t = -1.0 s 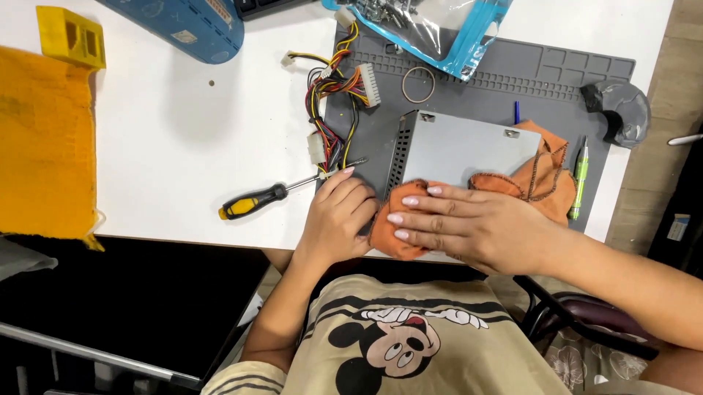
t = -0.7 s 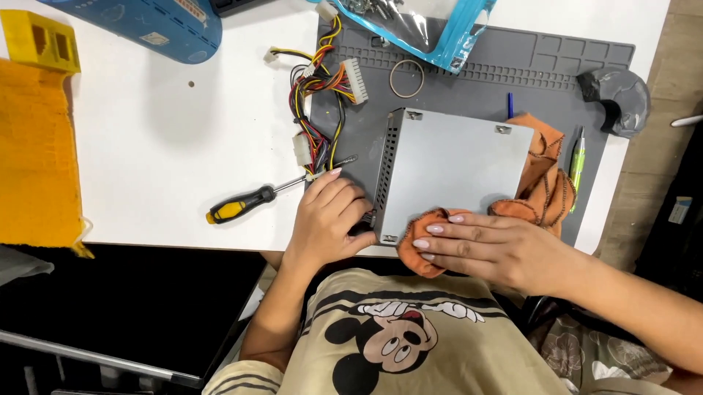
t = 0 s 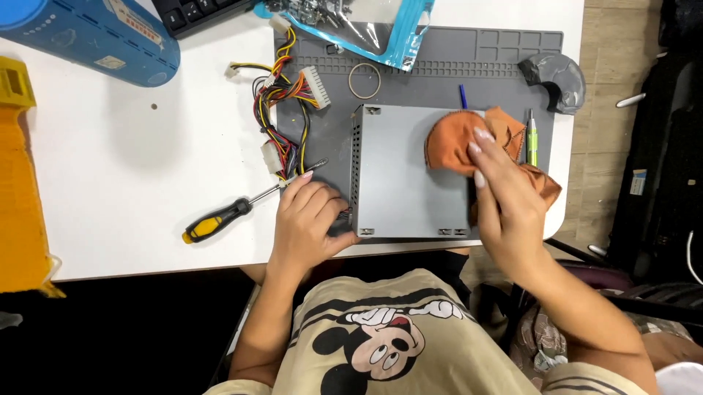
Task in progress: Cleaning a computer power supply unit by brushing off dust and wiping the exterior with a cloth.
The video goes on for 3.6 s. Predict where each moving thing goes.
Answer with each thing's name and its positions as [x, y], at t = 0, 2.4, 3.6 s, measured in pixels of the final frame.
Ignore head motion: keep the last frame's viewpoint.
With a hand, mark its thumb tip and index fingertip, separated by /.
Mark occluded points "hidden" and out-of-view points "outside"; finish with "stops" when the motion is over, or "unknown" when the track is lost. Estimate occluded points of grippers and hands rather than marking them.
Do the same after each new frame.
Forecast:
orange cleaning cloth: [483, 148] [535, 14] [490, 50]
blue-handled paintbrush: [462, 98] [462, 98] [497, 127]
left hand: [370, 228]/[343, 207] [373, 230]/[341, 209] [370, 234]/[331, 214]
right hand: [477, 170]/[468, 144] outside [462, 115]/[452, 111]

